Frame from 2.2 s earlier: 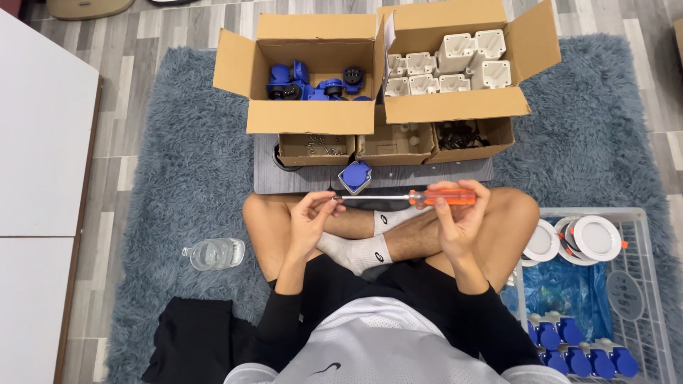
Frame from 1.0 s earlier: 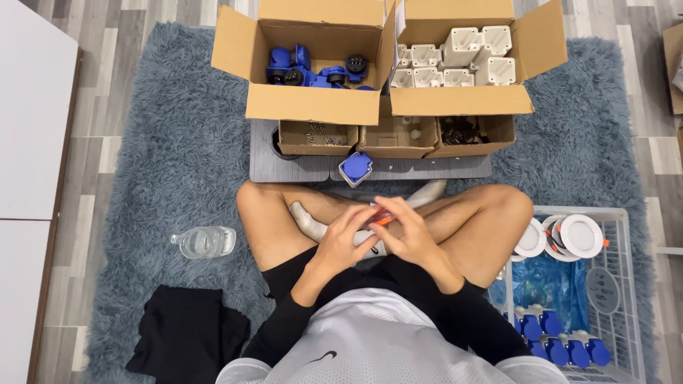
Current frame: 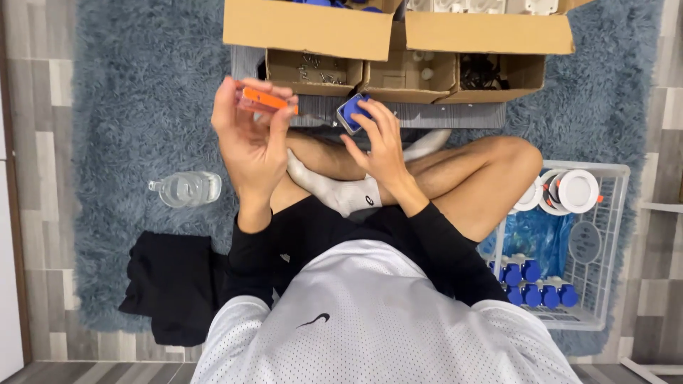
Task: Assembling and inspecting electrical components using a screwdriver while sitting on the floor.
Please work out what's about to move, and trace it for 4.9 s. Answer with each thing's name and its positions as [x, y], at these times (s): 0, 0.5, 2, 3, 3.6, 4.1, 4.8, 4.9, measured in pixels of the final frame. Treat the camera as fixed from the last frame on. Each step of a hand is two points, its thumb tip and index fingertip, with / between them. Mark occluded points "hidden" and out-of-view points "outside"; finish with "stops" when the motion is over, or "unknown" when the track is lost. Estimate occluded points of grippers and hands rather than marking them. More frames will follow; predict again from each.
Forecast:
orange-handled screwdriver: [280, 106] [303, 84] [334, 82] [337, 82] stops
left hand: [289, 106]/[225, 74] [321, 93]/[279, 54] [348, 88]/[346, 48] [355, 90]/[348, 50] [358, 90]/[353, 51] [361, 90]/[351, 48] [357, 87]/[352, 48] [348, 84]/[353, 47]
right hand: [341, 132]/[351, 113] [348, 136]/[352, 122] stops

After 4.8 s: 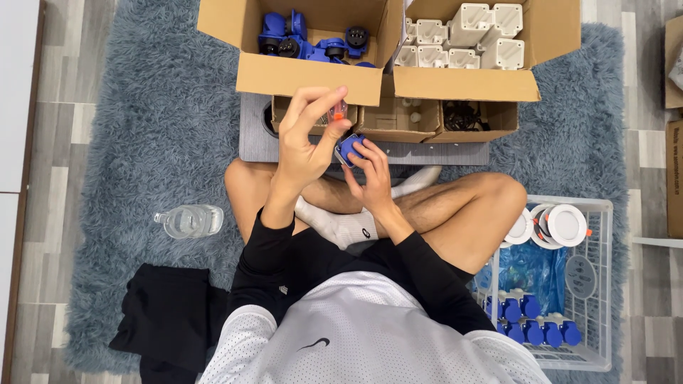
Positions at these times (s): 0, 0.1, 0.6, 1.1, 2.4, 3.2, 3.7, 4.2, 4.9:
left hand: [351, 120]/[347, 89] [344, 117]/[348, 88] [341, 117]/[344, 86] [344, 117]/[345, 86] [346, 121]/[338, 88] [323, 117]/[334, 84] [337, 122]/[337, 89] [349, 127]/[341, 92] [334, 118]/[339, 87]

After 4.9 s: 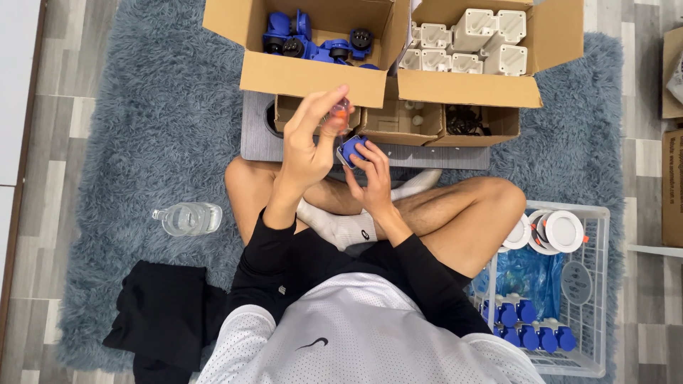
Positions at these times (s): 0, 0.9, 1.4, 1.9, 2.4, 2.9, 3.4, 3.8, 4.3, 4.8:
orange-handled screwdriver: [340, 116] [338, 118] [337, 118] [339, 120] [335, 116] [337, 118] [272, 104] [286, 110] [283, 112] [263, 120]
left hand: [343, 118]/[350, 88] [339, 118]/[350, 90] [350, 123]/[346, 89] [360, 128]/[349, 89] [344, 124]/[345, 85] [347, 125]/[346, 85] [284, 111]/[234, 81] [295, 111]/[259, 90] [290, 114]/[247, 97] [274, 120]/[215, 110]

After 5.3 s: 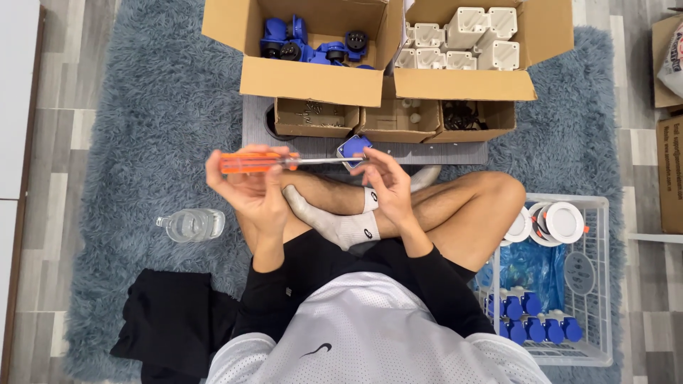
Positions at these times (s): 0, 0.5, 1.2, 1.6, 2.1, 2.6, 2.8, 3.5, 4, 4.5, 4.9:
orange-handled screwdriver: [277, 162] [285, 170] [287, 169] [282, 168] [253, 161] [266, 154] [277, 144] [294, 125] [322, 125] [331, 120] [329, 119]
small metal screw: [366, 159] [371, 171] [371, 173] [368, 177] [336, 166] [327, 161] [325, 155] hidden hidden hidden hidden
left hand: [280, 160]/[211, 150] [288, 171]/[225, 156] [288, 169]/[225, 154] [283, 169]/[223, 153] [254, 158]/[185, 146] [271, 153]/[211, 131] [286, 145]/[229, 119] [305, 130]/[257, 96] [339, 134]/[313, 94] [332, 120]/[332, 93] [343, 126]/[334, 96]
right hand: [369, 168]/[365, 148] [374, 173]/[377, 167] [375, 177]/[380, 171] [369, 181]/[374, 178] [353, 174]/[350, 162] [353, 164]/[348, 152] [352, 162]/[348, 149] [352, 154]/[351, 141] [352, 159]/[350, 147] stops

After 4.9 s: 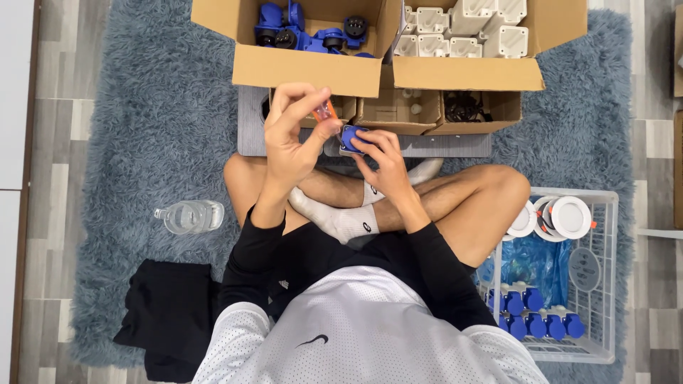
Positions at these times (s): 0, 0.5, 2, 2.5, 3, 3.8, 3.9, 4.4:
orange-handled screwdriver: [326, 113] [330, 120] [336, 127] [334, 125] [334, 121] [335, 124] stops
left hand: [340, 120]/[330, 89] [340, 128]/[337, 94] [346, 134]/[348, 103] [345, 132]/[339, 99] stops

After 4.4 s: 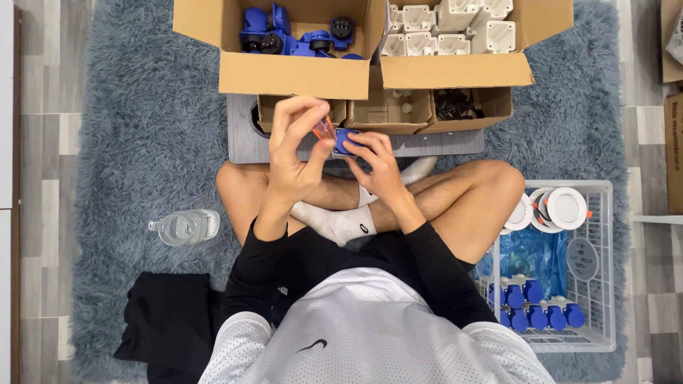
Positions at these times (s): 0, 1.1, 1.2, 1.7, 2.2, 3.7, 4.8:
left hand: [334, 138]/[329, 103] [312, 135]/[324, 99] [320, 136]/[325, 101] [319, 131]/[327, 99] [341, 135]/[333, 104] [323, 135]/[333, 105] [332, 133]/[334, 102]

